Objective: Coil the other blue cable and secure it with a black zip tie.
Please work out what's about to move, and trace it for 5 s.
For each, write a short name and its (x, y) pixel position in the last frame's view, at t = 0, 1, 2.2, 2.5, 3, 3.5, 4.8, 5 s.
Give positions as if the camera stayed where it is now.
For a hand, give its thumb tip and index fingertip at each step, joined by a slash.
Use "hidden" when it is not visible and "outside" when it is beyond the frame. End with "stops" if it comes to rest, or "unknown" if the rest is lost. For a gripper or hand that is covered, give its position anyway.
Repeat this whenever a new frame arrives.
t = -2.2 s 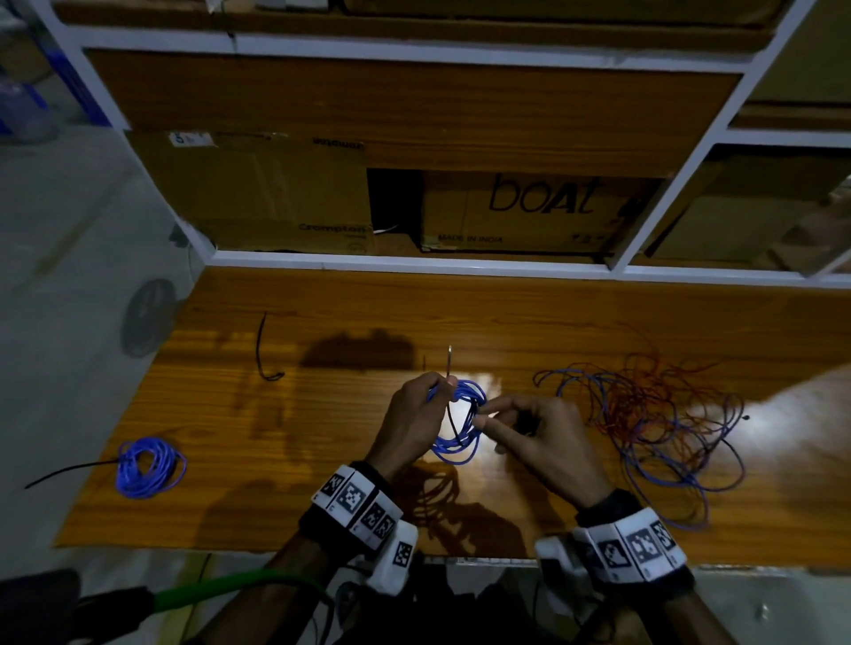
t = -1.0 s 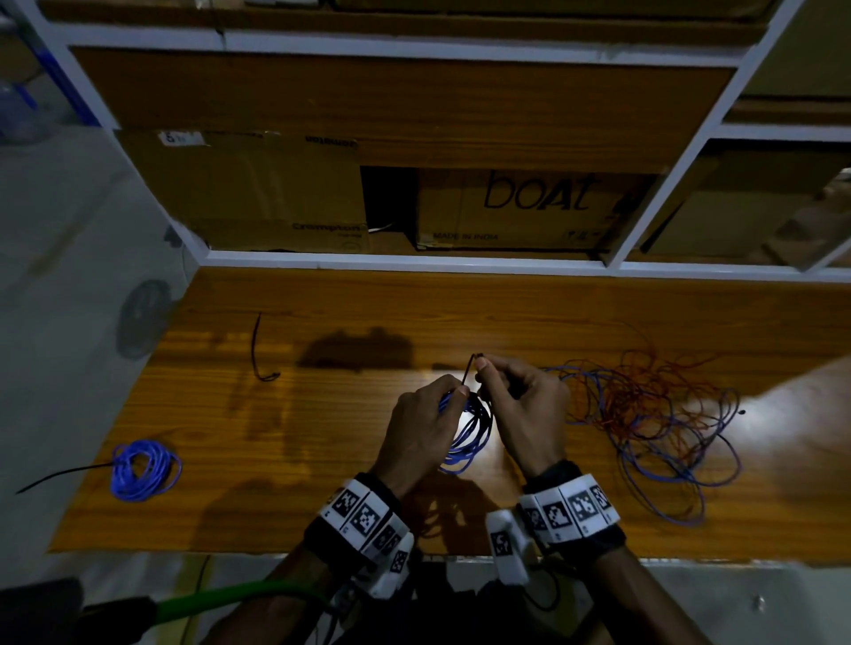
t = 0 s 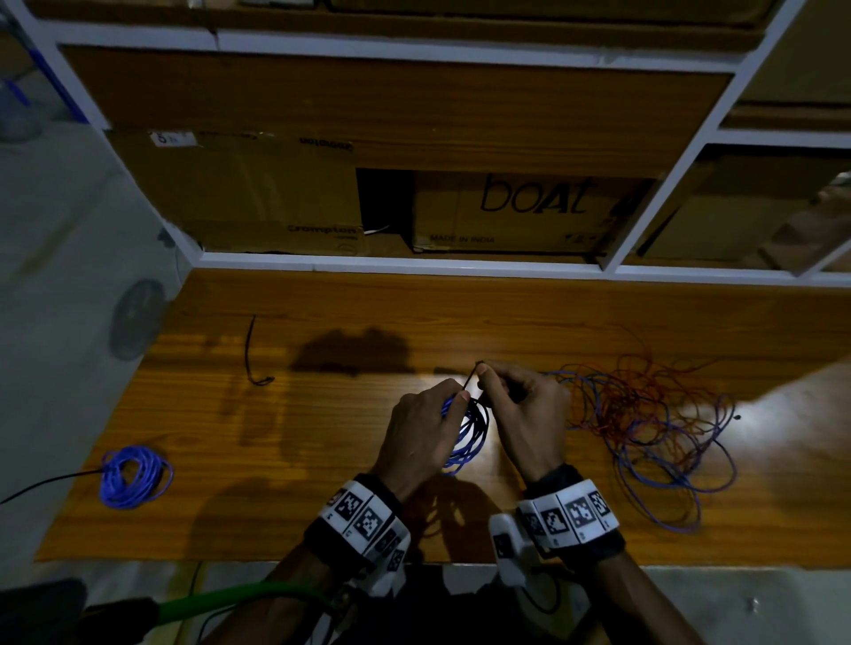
coiled blue cable: (468, 432) (469, 441) (465, 452) (467, 455) (460, 457) (461, 465) (474, 448) (470, 448)
black zip tie: (469, 380) (468, 398) (472, 403) (471, 409) (466, 417) (491, 384) (487, 348) (490, 344)
left hand: (465, 389)/(466, 403) (468, 404)/(469, 417) (471, 404)/(478, 415) (478, 398)/(480, 400) (471, 400)/(480, 412) (465, 411)/(481, 425) (477, 391)/(491, 413) (478, 390)/(482, 428)
right hand: (487, 366)/(482, 365) (476, 384)/(472, 396) (470, 392)/(472, 392) (471, 389)/(474, 392) (475, 388)/(477, 395) (501, 353)/(500, 365) (488, 351)/(496, 367) (495, 345)/(501, 357)

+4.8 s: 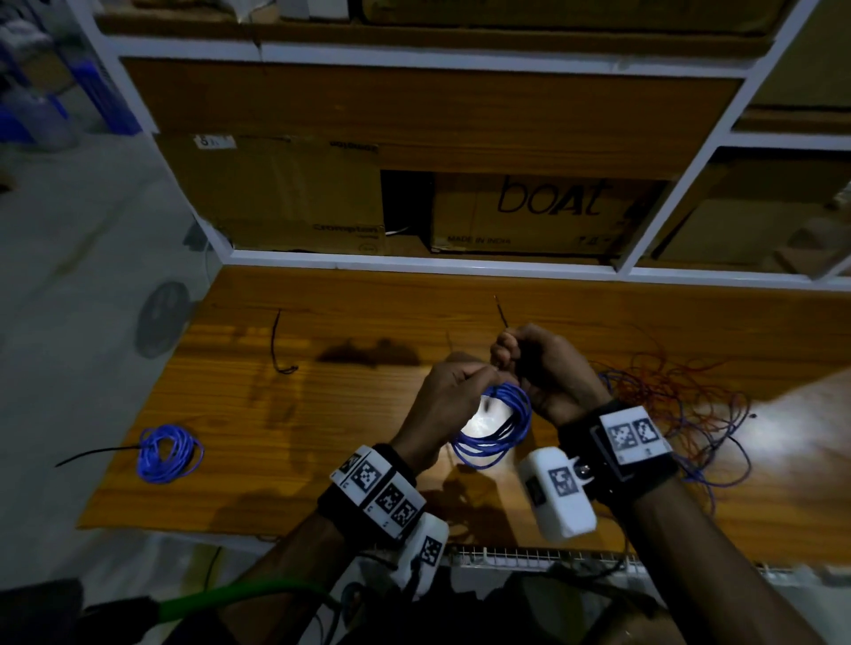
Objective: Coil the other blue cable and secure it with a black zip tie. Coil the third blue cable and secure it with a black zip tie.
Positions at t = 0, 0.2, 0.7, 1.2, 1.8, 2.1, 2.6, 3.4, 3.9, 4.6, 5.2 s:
coiled blue cable: (492, 424) (489, 423) (470, 413) (365, 411) (258, 395) (208, 384) (196, 388) stops
black zip tie: (507, 327) (509, 323) (478, 317) (340, 334) (230, 336) (171, 347) (153, 357) stops
left hand: (495, 371)/(508, 393) (497, 370)/(500, 406) (464, 363)/(481, 369) (344, 372)/(361, 375) (241, 409)/(241, 405) (209, 403)/(199, 400) (210, 379)/(206, 407) (271, 378)/(286, 386) (450, 360)/(461, 369) (546, 402)/(551, 414) (574, 384)/(570, 395)
right hand: (506, 335)/(514, 349) (513, 331)/(519, 340) (479, 329)/(461, 356) (380, 385)/(377, 392) (274, 374)/(278, 380) (212, 362)/(224, 367) (195, 365)/(210, 366) (293, 335)/(291, 338) (475, 345)/(472, 344) (621, 458)/(623, 453) (594, 473)/(605, 450)

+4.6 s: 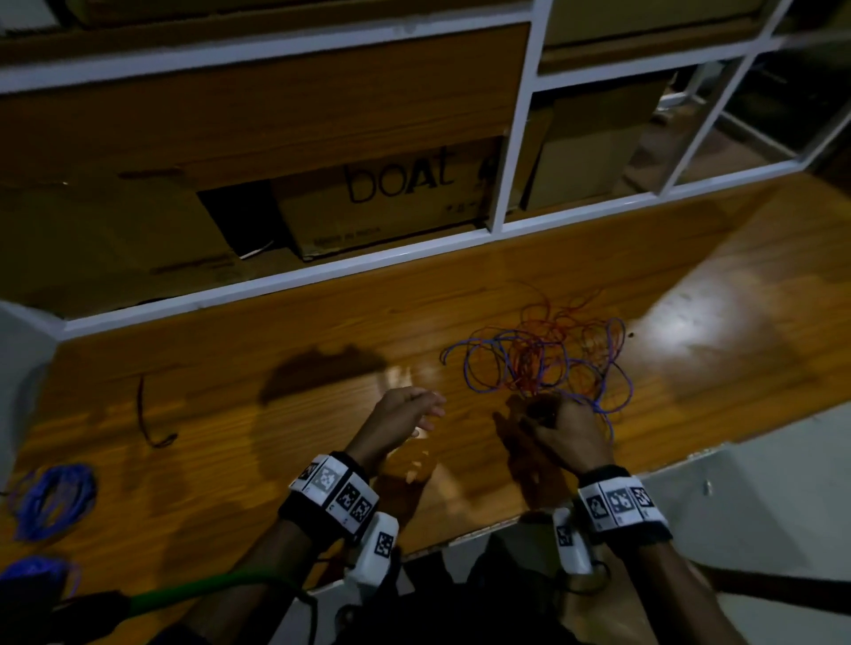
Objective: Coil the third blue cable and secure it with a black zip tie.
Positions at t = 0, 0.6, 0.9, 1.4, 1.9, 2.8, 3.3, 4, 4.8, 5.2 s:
blue cable: (552, 368) (563, 377) (567, 370) (519, 317) (494, 335) (481, 334) (461, 344) (438, 386) (431, 369) (412, 375)
thin red wire: (543, 340) (543, 340) (543, 340) (507, 290) (461, 312) (419, 314) (430, 308) (427, 322) stops
left hand: (435, 391)/(444, 401) (466, 360)/(466, 371) (464, 352)/(475, 368) (449, 379)/(461, 398) (445, 398)/(452, 398) (418, 402)/(425, 427) (367, 404)/(392, 381) (331, 342)/(323, 332) (418, 415)/(404, 438) (396, 393)/(382, 420)
right hand: (520, 419)/(523, 413) (499, 443)/(508, 414) (500, 441)/(510, 409) (509, 381)/(514, 356) (448, 395)/(435, 371) (507, 341)/(511, 334) (487, 364)/(494, 341) (441, 424)/(438, 412) (432, 397)/(437, 395) (429, 390)/(428, 387)

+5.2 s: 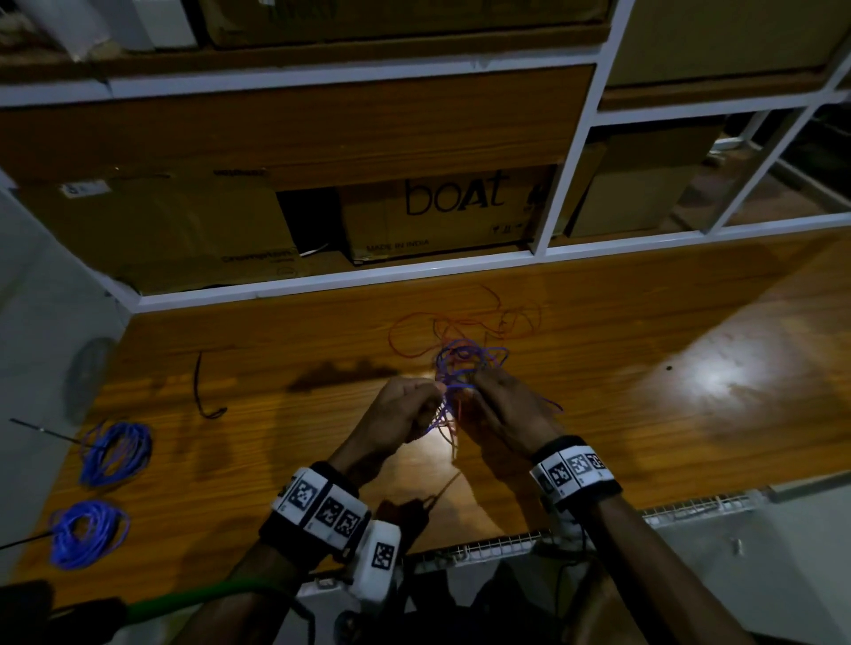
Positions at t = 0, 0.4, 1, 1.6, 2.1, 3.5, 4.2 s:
blue cable: (460, 372) (473, 352) (483, 339) (488, 345) (491, 349) (461, 378) (440, 351)
thin red wire: (465, 327) (485, 359) (488, 317) (496, 314) (494, 312) (486, 321) (512, 318)
left hand: (440, 389)/(427, 412) (394, 356)/(378, 392) (378, 340)/(372, 373) (380, 325)/(384, 345) (424, 337)/(439, 353) (446, 360)/(436, 388) (385, 326)/(378, 367)
right hand: (467, 393)/(466, 391) (517, 374)/(510, 356) (537, 354)/(525, 341) (461, 364)/(459, 372) (454, 396)/(442, 399) (468, 369)/(470, 374) (533, 339)/(538, 335)

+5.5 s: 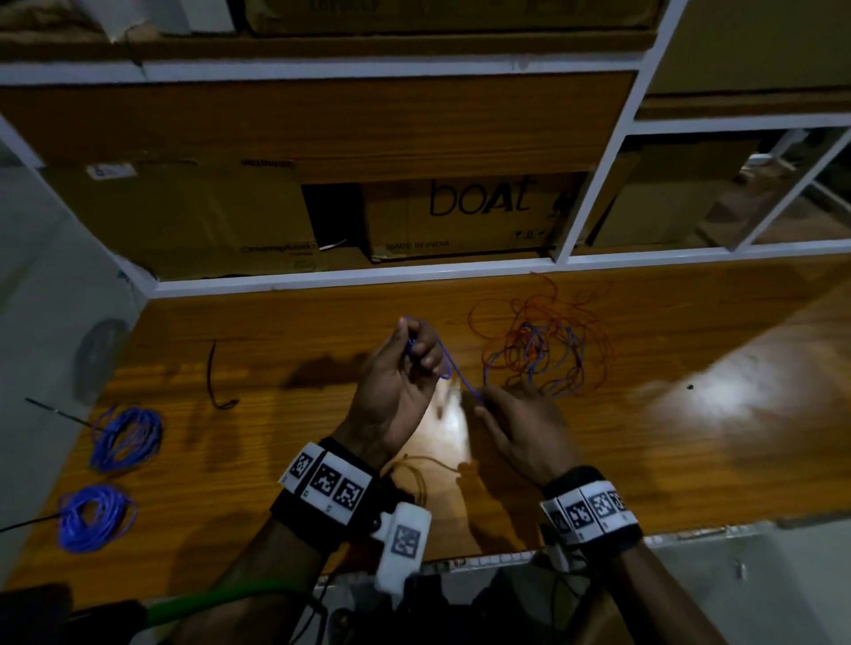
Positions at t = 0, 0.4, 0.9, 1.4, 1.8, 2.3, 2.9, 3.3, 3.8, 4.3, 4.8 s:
blue cable: (512, 362) (508, 380) (457, 395) (476, 401) (460, 398) (454, 417) (424, 403) (425, 399) (419, 374) (439, 374) (431, 391)
thin red wire: (543, 335) (540, 345) (533, 342) (530, 339) (516, 340) (515, 338) (534, 299) (560, 321) stops
left hand: (404, 324)/(421, 334) (445, 360)/(457, 363) (460, 411)/(452, 412) (453, 417)/(425, 442) (447, 373)/(435, 407) (433, 383)/(416, 426) (404, 378)/(390, 426) (399, 374)/(400, 412) (390, 343)/(405, 359) (450, 373)/(460, 378) (450, 403)/(441, 400)
right hand: (483, 414)/(482, 406) (487, 434)/(453, 409) (479, 417)/(477, 419) (467, 410)/(482, 403) (472, 399)/(473, 411) (506, 383)/(505, 372) (531, 331)/(544, 334) (501, 351)/(497, 335) (450, 401)/(460, 418) (455, 426)/(449, 426) (474, 422)/(489, 426)

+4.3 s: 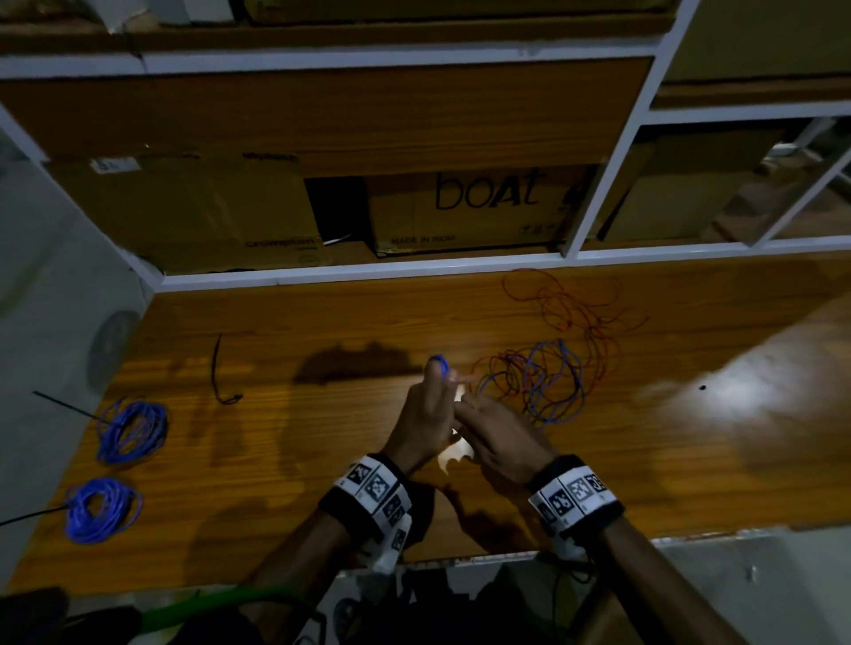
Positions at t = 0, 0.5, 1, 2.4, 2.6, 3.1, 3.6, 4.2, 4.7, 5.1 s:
blue cable: (441, 372) (433, 389) (481, 400) (400, 374) (405, 376) (412, 355) (400, 383) (426, 391) (419, 392) (383, 385)
thin red wire: (565, 330) (565, 330) (565, 330) (538, 328) (545, 338) (545, 338) (545, 338) (545, 338) (549, 377) (581, 347)
left hand: (452, 371)/(462, 377) (452, 402)/(443, 399) (454, 405)/(430, 440) (359, 333)/(357, 374) (372, 336)/(369, 378) (366, 320)/(380, 353) (393, 333)/(401, 362) (442, 398)/(431, 441) (385, 346)/(387, 391) (341, 332)/(339, 385)
right hand: (456, 425)/(451, 425) (476, 422)/(492, 426) (508, 391)/(512, 394) (559, 344)/(561, 345) (506, 343)/(506, 324) (434, 390)/(436, 408) (449, 428)/(433, 426) (452, 410)/(466, 416) (446, 435)/(469, 454) (518, 394)/(512, 382)

